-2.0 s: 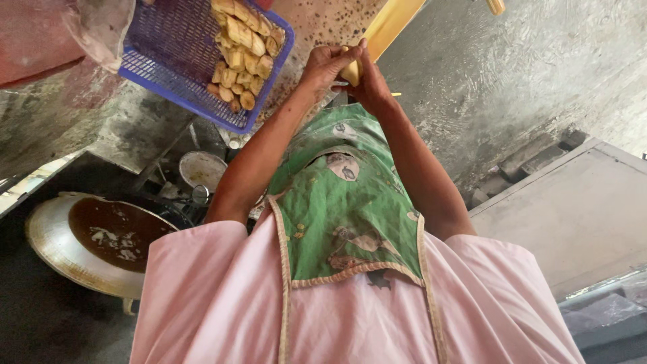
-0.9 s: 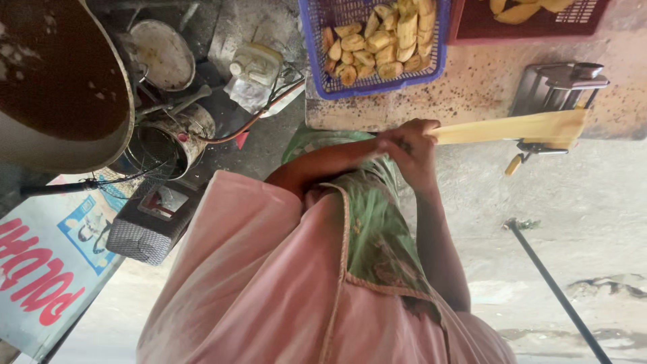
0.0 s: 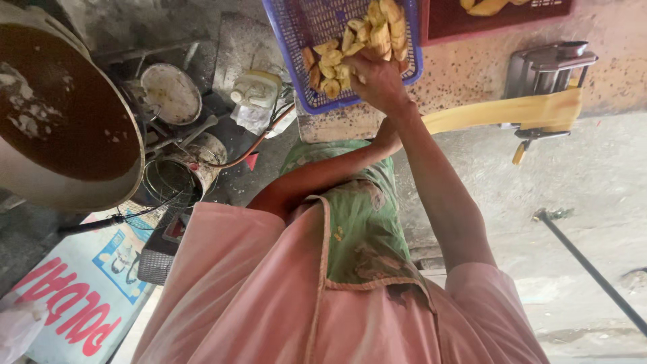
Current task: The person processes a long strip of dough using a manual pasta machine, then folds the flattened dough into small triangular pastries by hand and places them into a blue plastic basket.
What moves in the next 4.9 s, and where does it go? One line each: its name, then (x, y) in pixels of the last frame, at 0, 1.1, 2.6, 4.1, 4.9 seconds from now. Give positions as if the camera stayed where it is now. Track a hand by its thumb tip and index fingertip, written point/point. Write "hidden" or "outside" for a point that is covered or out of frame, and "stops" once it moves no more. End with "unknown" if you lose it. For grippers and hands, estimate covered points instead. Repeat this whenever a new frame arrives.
long yellow dough strip: (502, 111) (474, 81) (470, 66) (434, 126) (448, 76)
dough-wrapped banana piece: (356, 73) (408, 97) (418, 79) hidden hidden
left hand: (419, 124)/(417, 118) (396, 90)/(405, 89) (441, 69)/(425, 74) (336, 153)/(333, 149) (338, 104)/(350, 106)
right hand: (352, 77)/(346, 67) (407, 109)/(422, 103) (450, 71)/(428, 63) (353, 43)/(360, 20) (351, 122)/(355, 111)

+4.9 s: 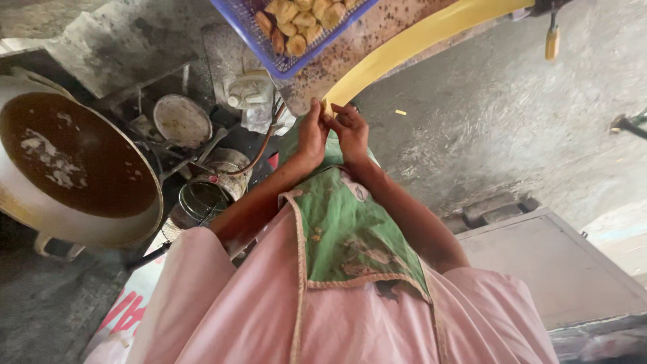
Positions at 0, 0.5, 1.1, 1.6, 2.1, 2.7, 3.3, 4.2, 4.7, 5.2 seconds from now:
long yellow dough strip: (414, 40) (396, 51) (400, 44) (394, 48) (378, 70) (407, 87) (428, 37) (459, 43) (433, 37) (424, 86)
dough-wrapped banana piece: (327, 108) (326, 129) (332, 116) (320, 118) hidden hidden hidden hidden hidden hidden
dough-wrapped banana piece: hidden hidden hidden hidden hidden hidden (345, 92) (352, 91) (349, 85) (376, 56)
left hand: (313, 101)/(327, 101) (332, 117)/(329, 114) (336, 94)/(344, 105) (333, 96)/(334, 109) (403, 70)/(381, 32) (361, 142)/(364, 128) (336, 95)/(343, 91) (359, 80)/(348, 99) (362, 66)/(358, 76) (364, 25)/(386, 30)
right hand: (326, 115)/(329, 104) (342, 120)/(330, 118) (345, 111)/(336, 117) (338, 102)/(337, 107) (347, 134)/(341, 149) (299, 77)/(290, 57) (348, 104)/(357, 91) (358, 96)/(359, 87) (368, 62)/(361, 68) (388, 118)/(380, 130)

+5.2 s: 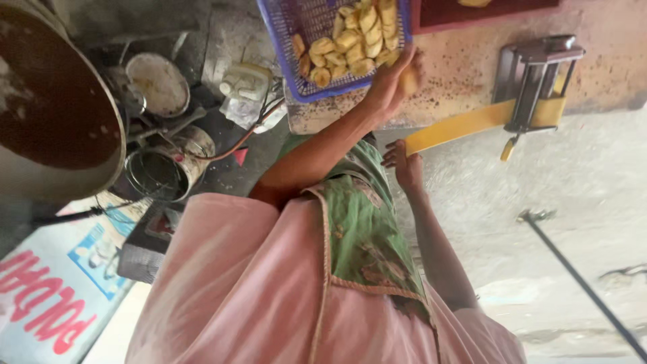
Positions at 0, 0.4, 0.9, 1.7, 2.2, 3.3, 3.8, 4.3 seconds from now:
long yellow dough strip: (470, 122) (477, 112) (459, 89) (556, 106) (603, 119) outside outside (555, 80)
dough-wrapped banana piece: hidden hidden hidden (378, 85) (393, 93) (373, 77) outside outside
left hand: (408, 49)/(421, 59) (433, 133)/(440, 124) (397, 113)/(395, 101) (388, 92)/(396, 70) (437, 97)/(417, 99) (415, 83)/(415, 85) (509, 9)/outside (527, 53)/outside
right hand: (401, 140)/(388, 148) (337, 72)/(333, 61) (300, 73)/(285, 53) (403, 94)/(407, 87) (435, 91)/(426, 87) (436, 90)/(420, 87) (410, 138)/(396, 135) (453, 135)/(447, 131)

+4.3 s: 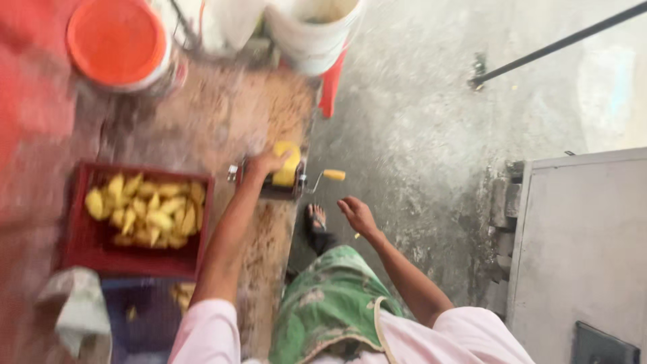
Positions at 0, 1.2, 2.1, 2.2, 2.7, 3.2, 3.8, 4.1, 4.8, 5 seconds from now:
long yellow dough strip: (286, 163) (283, 146) (290, 132) (289, 131) (287, 138) (286, 137) (290, 142) (289, 142) (286, 151) (286, 153)
pasta machine crank with yellow handle: (334, 175) (339, 163) (342, 190) (341, 176) (348, 169) (329, 175) (340, 215) (321, 233) (329, 180) (337, 227)
left hand: (296, 151)/(272, 140) (294, 141)/(291, 136) (300, 141)/(295, 134) (300, 143)/(297, 138) (299, 142)/(294, 138) (298, 140)/(294, 137) (300, 147)/(295, 143) (299, 144)/(294, 142) (296, 150)/(292, 149) (294, 154)/(290, 152)
right hand: (341, 202)/(342, 202) (334, 172)/(330, 167) (338, 185)/(342, 182) (334, 181)/(340, 177) (345, 182)/(338, 179) (323, 180)/(323, 176) (340, 216)/(333, 218) (318, 230)/(313, 226) (325, 183)/(324, 181) (337, 224)/(332, 227)

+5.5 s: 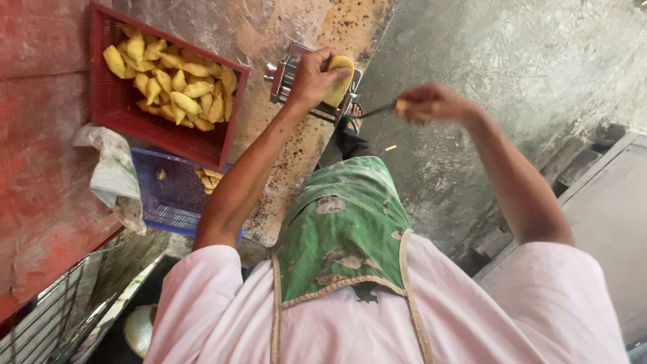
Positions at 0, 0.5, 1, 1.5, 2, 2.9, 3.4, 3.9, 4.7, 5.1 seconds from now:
long yellow dough strip: (340, 80) (339, 82) (323, 89) (312, 120) (309, 125) (308, 131) (313, 120) (314, 123) (343, 59) (328, 94)
pasta machine crank with yellow handle: (406, 105) (402, 73) (396, 77) (395, 78) (366, 150) (369, 119) (405, 57) (405, 66) stops
left hand: (348, 71)/(344, 69) (349, 77)/(344, 73) (319, 108)/(310, 92) (310, 126)/(303, 99) (332, 92)/(335, 80) (304, 138)/(283, 129) (311, 134)/(315, 130) (298, 174)/(301, 159) (340, 82)/(346, 83) (314, 134)/(316, 126)
right hand: (397, 117)/(390, 118) (392, 84)/(390, 79) (395, 77)/(393, 70) (390, 79)/(387, 75) (358, 152)/(367, 153) (361, 110)/(364, 101) (398, 51)/(406, 25) (335, 100)/(306, 120) outside (339, 79)/(336, 54)

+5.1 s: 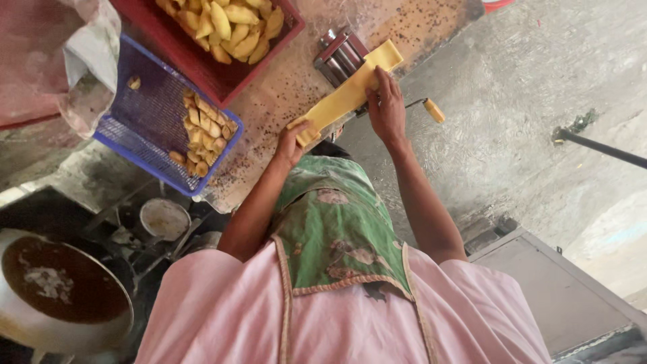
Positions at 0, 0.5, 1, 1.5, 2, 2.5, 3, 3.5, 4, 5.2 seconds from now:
long yellow dough strip: (347, 96) (345, 107) (361, 105) (376, 108) (360, 118) (348, 98) (330, 113) (323, 120) (326, 117) (400, 118)
dough-wrapped banana piece: hidden hidden hidden hidden hidden (269, 127) (292, 160) (290, 171) (297, 159) hidden
left hand: (308, 123)/(312, 118) (289, 140)/(295, 136) (315, 150)/(320, 144) (351, 143)/(356, 143) (309, 174)/(310, 169) (297, 174)/(297, 155) (296, 171)/(295, 153) (297, 162)/(296, 170) (293, 148)/(303, 154) (358, 162)/(351, 149)
right hand: (371, 89)/(380, 68) (368, 108)/(372, 89) (325, 145)/(325, 134) (335, 166)/(334, 164) (229, 138)/(227, 129) (270, 135)/(268, 123) (295, 163)/(297, 158) (295, 164)/(291, 162) (306, 153)/(298, 165) (277, 163)/(281, 155)

